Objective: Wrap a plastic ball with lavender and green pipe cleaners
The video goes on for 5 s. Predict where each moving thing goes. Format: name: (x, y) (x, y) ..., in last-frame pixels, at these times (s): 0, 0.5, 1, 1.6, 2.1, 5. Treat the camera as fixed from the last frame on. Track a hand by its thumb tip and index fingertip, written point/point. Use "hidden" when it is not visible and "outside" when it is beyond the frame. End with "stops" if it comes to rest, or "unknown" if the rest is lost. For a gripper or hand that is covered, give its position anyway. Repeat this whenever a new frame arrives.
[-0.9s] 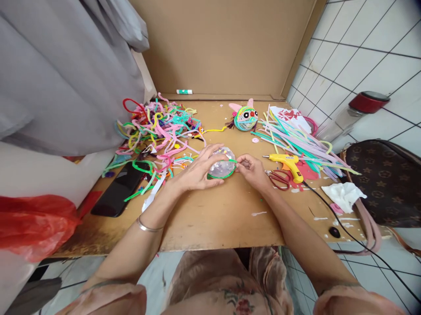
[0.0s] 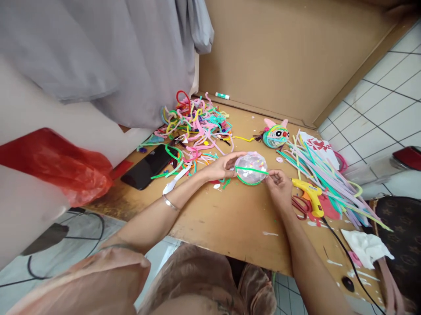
left hand: (243, 179)/(250, 155) (232, 173)/(252, 155) (238, 177)/(252, 156) (243, 181)/(253, 156) (241, 180)/(255, 160) (181, 268)/(191, 264)
right hand: (264, 174)/(267, 175) (262, 175)/(266, 176) (261, 177)/(264, 176) (261, 178)/(262, 179) (259, 178)/(260, 174) (263, 180)/(259, 161)

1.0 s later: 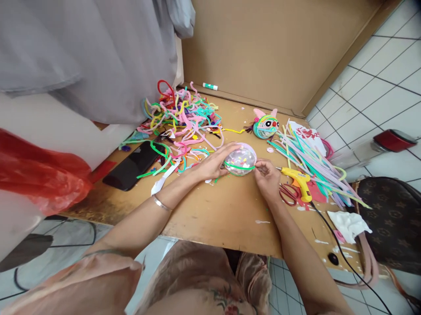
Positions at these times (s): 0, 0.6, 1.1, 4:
left hand: (229, 170)/(242, 148) (235, 174)/(244, 148) (233, 172)/(245, 152) (174, 265)/(184, 260)
right hand: (252, 168)/(255, 166) (252, 169)/(253, 170) (251, 169)/(251, 165) (254, 171)/(249, 152)

